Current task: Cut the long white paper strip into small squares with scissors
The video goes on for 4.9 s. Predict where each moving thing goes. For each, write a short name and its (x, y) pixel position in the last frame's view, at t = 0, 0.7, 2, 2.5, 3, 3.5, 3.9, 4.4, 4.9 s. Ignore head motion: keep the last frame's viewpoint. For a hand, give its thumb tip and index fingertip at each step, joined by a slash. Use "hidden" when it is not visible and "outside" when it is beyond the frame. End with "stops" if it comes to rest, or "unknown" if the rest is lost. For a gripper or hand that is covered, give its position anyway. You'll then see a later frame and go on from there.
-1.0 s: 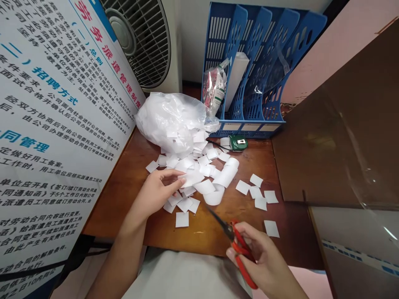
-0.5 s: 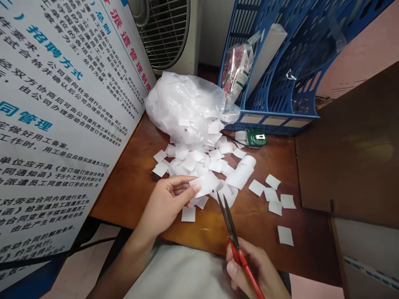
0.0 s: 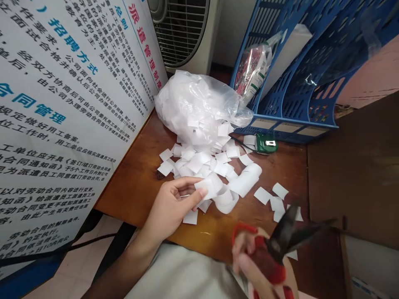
red-handled scissors: hidden (265, 208) (227, 241) (222, 232) (223, 233) stops
small white paper square: (205, 189) (215, 198) (197, 194) stops
left hand: (209, 191)/(207, 185) (218, 200)/(217, 195) (198, 194)/(198, 187) (200, 195)/(200, 188) stops

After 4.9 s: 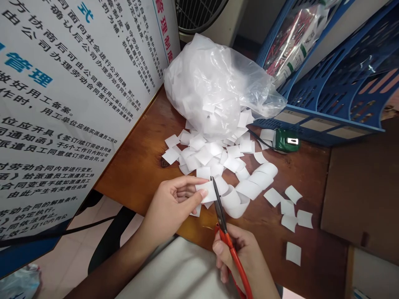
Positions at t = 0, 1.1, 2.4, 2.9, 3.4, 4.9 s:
red-handled scissors: (224, 232) (229, 229) (229, 229) (229, 229) (229, 229) (230, 224)
long curled white paper strip: (243, 193) (245, 179) (287, 196) (273, 189) (274, 196) (265, 186)
small white paper square: (206, 192) (214, 180) (241, 234) (238, 224) (240, 200) (225, 186)
left hand: (209, 192)/(210, 184) (215, 179)/(210, 186) (238, 234)/(234, 238) (235, 226)/(232, 228) (241, 203)/(238, 196) (229, 184)/(226, 191)
right hand: (209, 237)/(216, 250) (231, 188)/(235, 184) (271, 208)/(258, 191) (254, 195)/(243, 183) (249, 201)/(245, 193) (240, 238)/(237, 222)

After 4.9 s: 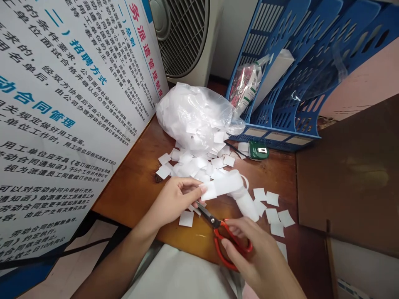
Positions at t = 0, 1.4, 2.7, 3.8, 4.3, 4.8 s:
red-handled scissors: (219, 228) (219, 236) (217, 225) hidden (226, 231) (226, 231)
long curled white paper strip: (238, 187) (233, 190) (226, 185) stops
small white paper square: (208, 191) (216, 203) (203, 187) (205, 193) (206, 195) (208, 197)
left hand: (210, 189)/(210, 196) (220, 201)/(220, 208) (205, 185)/(205, 186) (207, 191)/(207, 198) (206, 193)/(207, 202) (208, 195)/(208, 205)
right hand: (227, 238)/(224, 224) (222, 205)/(218, 217) (238, 250)/(225, 226) unknown

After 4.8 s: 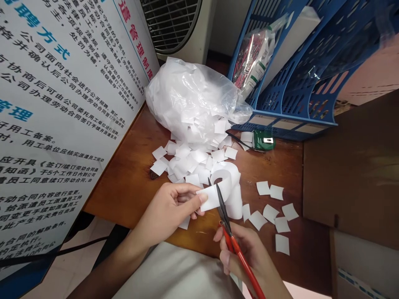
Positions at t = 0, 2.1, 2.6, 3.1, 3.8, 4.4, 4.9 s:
red-handled scissors: (229, 233) hidden (218, 223) stops
long curled white paper strip: (230, 186) (261, 196) (238, 194) (238, 194) (275, 203) (277, 224) (273, 222)
small white paper square: (208, 198) (215, 196) hidden hidden (219, 223) (243, 210) (238, 207)
left hand: (209, 196)/(209, 206) (221, 197)/(214, 206) (187, 165)/(187, 166) (188, 165)/(187, 167) (220, 221)/(218, 221) (249, 213)/(248, 205) (245, 213)/(234, 205)

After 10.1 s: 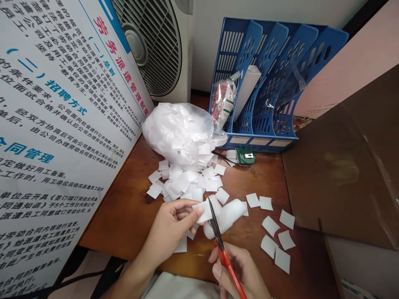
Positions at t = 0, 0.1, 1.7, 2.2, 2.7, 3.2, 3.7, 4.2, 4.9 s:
red-handled scissors: (221, 244) (221, 244) hidden (214, 252) stops
long curled white paper strip: (225, 218) (226, 218) (224, 217) (219, 215) (219, 215) (213, 200) (222, 211) (223, 218) (242, 210)
small white paper square: (202, 211) (202, 211) (200, 210) (200, 210) (199, 211) (199, 212) (211, 224) (216, 225) (222, 226)
left hand: (207, 209)/(208, 207) (208, 210)/(208, 207) (204, 206)/(202, 205) (178, 192)/(175, 188) (183, 187)/(181, 185) (201, 210)/(199, 206) (210, 223)/(208, 223) (212, 213)/(211, 215) (214, 223)/(213, 225)

